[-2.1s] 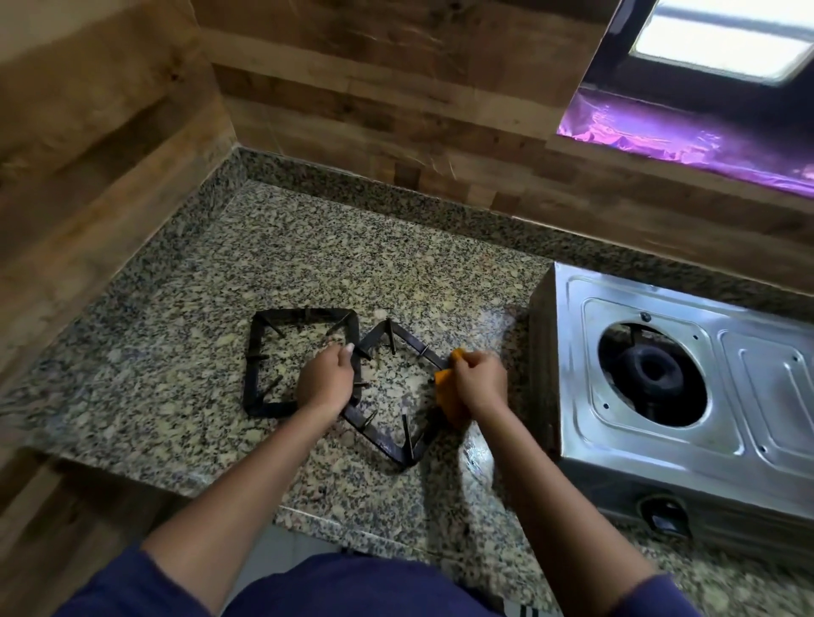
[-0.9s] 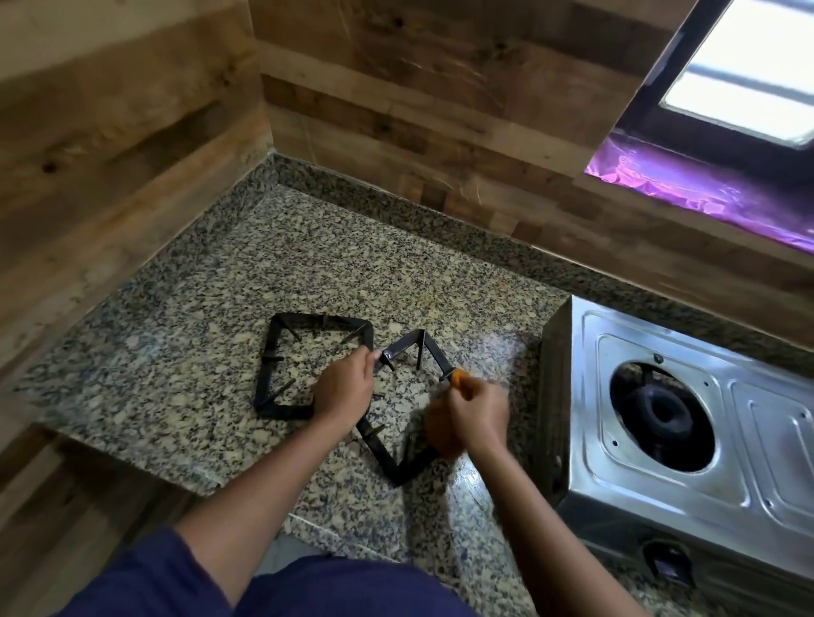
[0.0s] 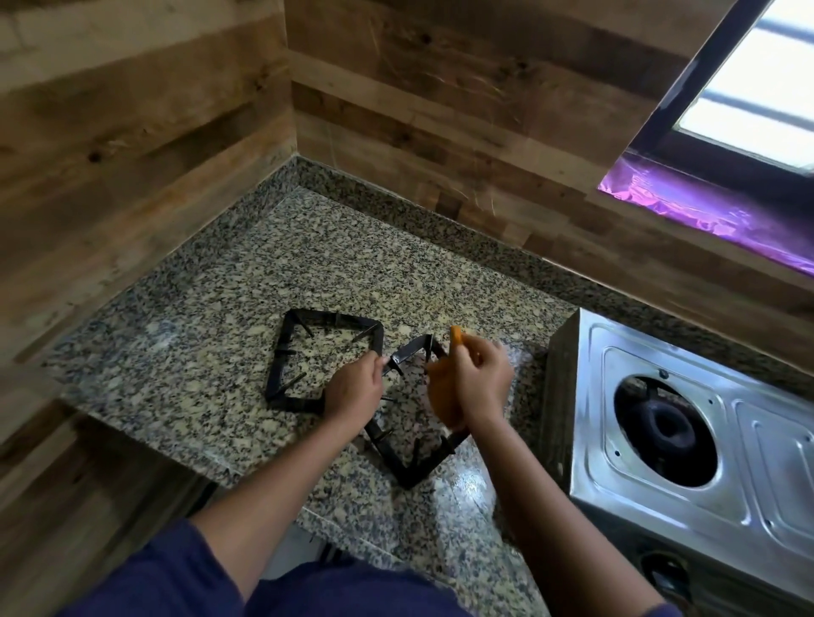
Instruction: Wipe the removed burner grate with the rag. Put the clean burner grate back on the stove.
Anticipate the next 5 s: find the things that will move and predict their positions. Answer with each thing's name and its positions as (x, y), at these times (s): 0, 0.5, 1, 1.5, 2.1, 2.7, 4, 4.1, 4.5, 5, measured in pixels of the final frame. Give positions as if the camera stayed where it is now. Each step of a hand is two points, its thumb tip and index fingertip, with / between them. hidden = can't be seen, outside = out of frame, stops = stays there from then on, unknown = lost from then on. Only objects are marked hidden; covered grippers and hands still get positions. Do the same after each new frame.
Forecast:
black square burner grate: (418, 411) (417, 414) (420, 420) (420, 421) (430, 408) (452, 396) (477, 407) (476, 401) (636, 344) outside
orange rag: (444, 378) (424, 367) (420, 368) (414, 372) (402, 362) (439, 340) (538, 413) (574, 439) hidden outside
left hand: (380, 356)/(376, 377) (385, 352)/(383, 377) (392, 351)/(392, 371) (391, 354)/(390, 377) (382, 310)/(400, 344) (414, 288)/(437, 341) (511, 346)/(467, 360) (512, 337)/(471, 355) (655, 253)/(599, 292) outside
right hand: (462, 341)/(464, 335) (425, 341)/(425, 327) (426, 345)/(428, 331) (423, 352)/(420, 336) (404, 358)/(401, 339) (432, 369)/(422, 345) (498, 393)/(497, 383) (517, 401)/(517, 388) (779, 410)/(795, 381) outside

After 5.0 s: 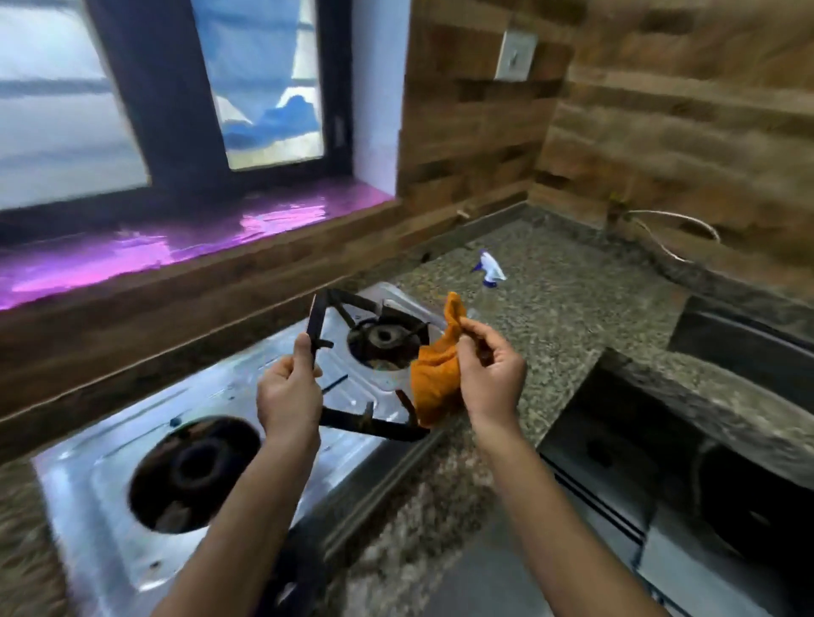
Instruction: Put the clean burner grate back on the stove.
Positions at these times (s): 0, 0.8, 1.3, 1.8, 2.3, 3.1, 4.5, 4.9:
black square burner grate: (375, 364) (422, 329) (391, 324) (390, 329) (392, 330) (392, 335) (401, 327) hidden
orange rag: (439, 366) (533, 352) (534, 277) (534, 277) (534, 277) (534, 277) (475, 298) outside
left hand: (296, 332)/(318, 373) (371, 317)/(392, 334) (345, 325)/(371, 341) (393, 351)/(385, 348) (392, 347)/(381, 361) (396, 363)/(390, 372) (345, 354)/(330, 337) outside
right hand: (465, 339)/(460, 321) (511, 344)/(509, 342) (417, 315)/(415, 303) (409, 311)/(406, 308) (410, 310)/(407, 309) (413, 313)/(408, 312) (459, 311)/(457, 305) outside

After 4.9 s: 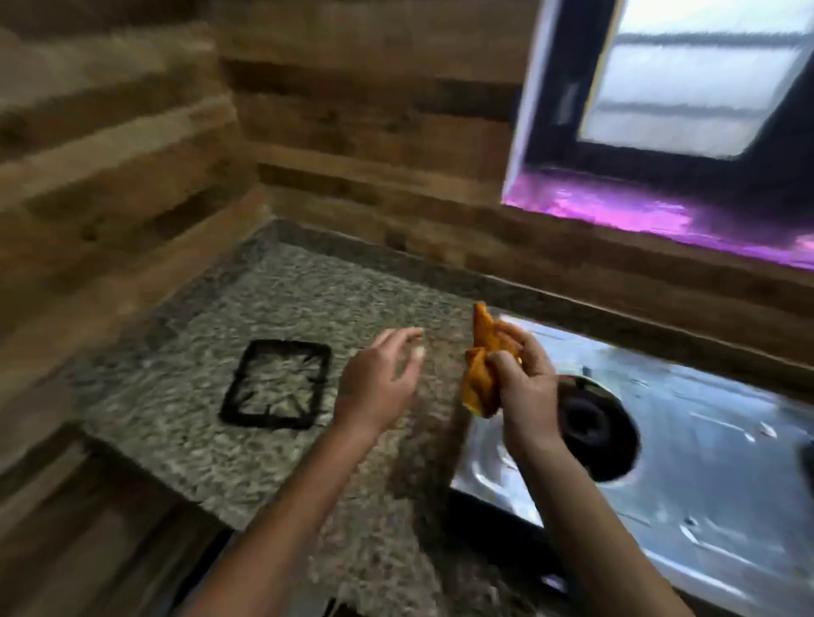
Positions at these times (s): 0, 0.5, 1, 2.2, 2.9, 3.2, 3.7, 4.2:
black square burner grate: (277, 384) (308, 399) (367, 399) (383, 394) (394, 392) (394, 398) (396, 397) (391, 406)
orange rag: (485, 364) (328, 352) (330, 341) (325, 357) (319, 361) (320, 364) (290, 363) (301, 383)
left hand: (419, 351)/(421, 334) (244, 376)/(238, 374) (304, 351)/(307, 357) (328, 346)/(331, 355) (328, 365)/(337, 368) (330, 375)/(336, 376) (332, 378)/(351, 387) (323, 377)/(340, 390)
right hand: (491, 361)/(492, 332) (390, 378)/(387, 363) (405, 376)/(417, 364) (380, 391)/(386, 368) (359, 426)/(356, 396) (375, 413)/(378, 394) (349, 392)/(354, 371) (361, 396)/(359, 397)

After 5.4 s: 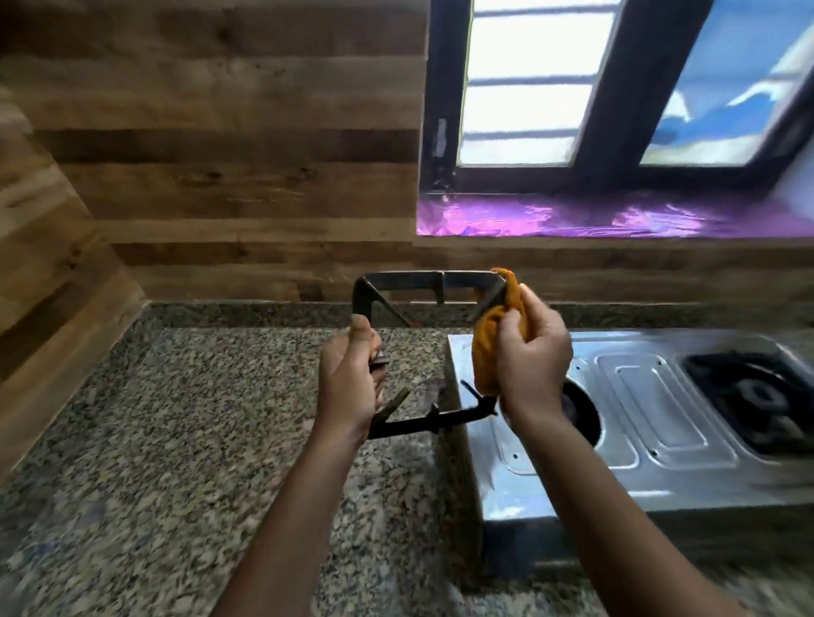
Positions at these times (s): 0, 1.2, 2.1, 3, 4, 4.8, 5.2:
black square burner grate: (431, 352) (764, 364) (768, 372) (779, 415) (562, 424) (557, 404) (559, 410)
orange rag: (496, 333) (795, 298) outside outside stops
left hand: (359, 311)/(383, 352) (750, 306)/(772, 322) (795, 321)/(794, 350) (778, 355)/(802, 400) (573, 468)/(562, 457) (555, 437)/(536, 436) (550, 447)/(534, 454)
right hand: (508, 313)/(514, 287) outside outside outside (616, 418)/(612, 437) (608, 399)/(618, 399) (605, 420)/(609, 426)

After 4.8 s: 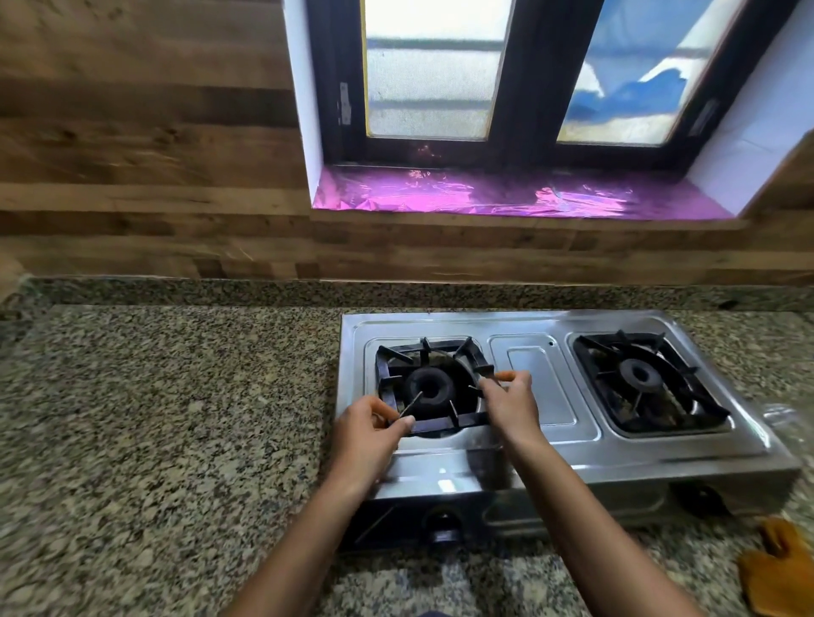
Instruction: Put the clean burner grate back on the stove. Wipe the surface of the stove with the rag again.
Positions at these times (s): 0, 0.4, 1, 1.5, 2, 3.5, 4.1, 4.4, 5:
orange rag: (780, 572) (780, 572) (780, 572) (780, 572) (780, 572) (488, 457) (360, 473) (452, 461) (470, 463)
left hand: (414, 418)/(395, 417) (409, 428)/(390, 436) (396, 436)/(384, 440) (414, 452)/(392, 415) (525, 454)/(510, 420) (378, 427)/(394, 416) (339, 378)/(387, 417) (323, 384)/(383, 415) (415, 411)/(403, 390)
right hand: (482, 379)/(495, 380) (476, 400)/(480, 407) (469, 411)/(472, 414) (480, 425)/(471, 411) (674, 451)/(667, 441) (499, 482)/(485, 455) (397, 503)/(365, 470) (468, 479)/(453, 462) (484, 502)/(475, 460)

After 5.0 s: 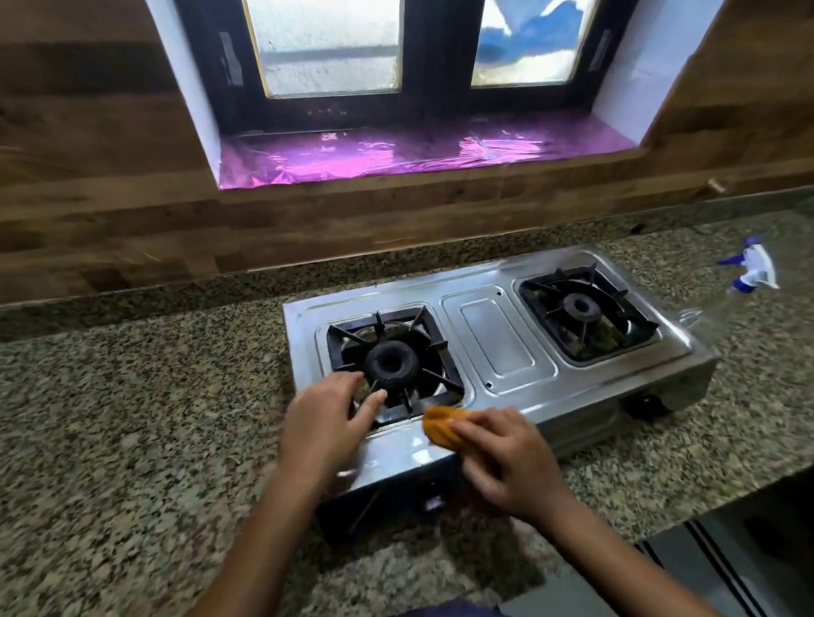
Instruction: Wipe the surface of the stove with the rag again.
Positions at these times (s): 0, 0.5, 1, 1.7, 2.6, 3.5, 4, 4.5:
orange rag: (448, 426) (473, 360) (580, 415) (590, 361) (570, 330) (578, 352) (570, 333) (555, 333)
left hand: (384, 389)/(366, 370) (470, 407)/(451, 369) (508, 377)/(501, 363) (586, 327)/(570, 334) (529, 326)/(523, 326) (568, 319)/(576, 297) (540, 309)/(559, 296) (550, 299)/(537, 272)
right hand: (468, 460)/(452, 422) (453, 347)/(454, 318) (573, 389)/(547, 372) (597, 339)/(589, 326) (600, 304)/(601, 298) (590, 313)/(583, 308) (595, 318)/(586, 302) (579, 359)/(571, 330)

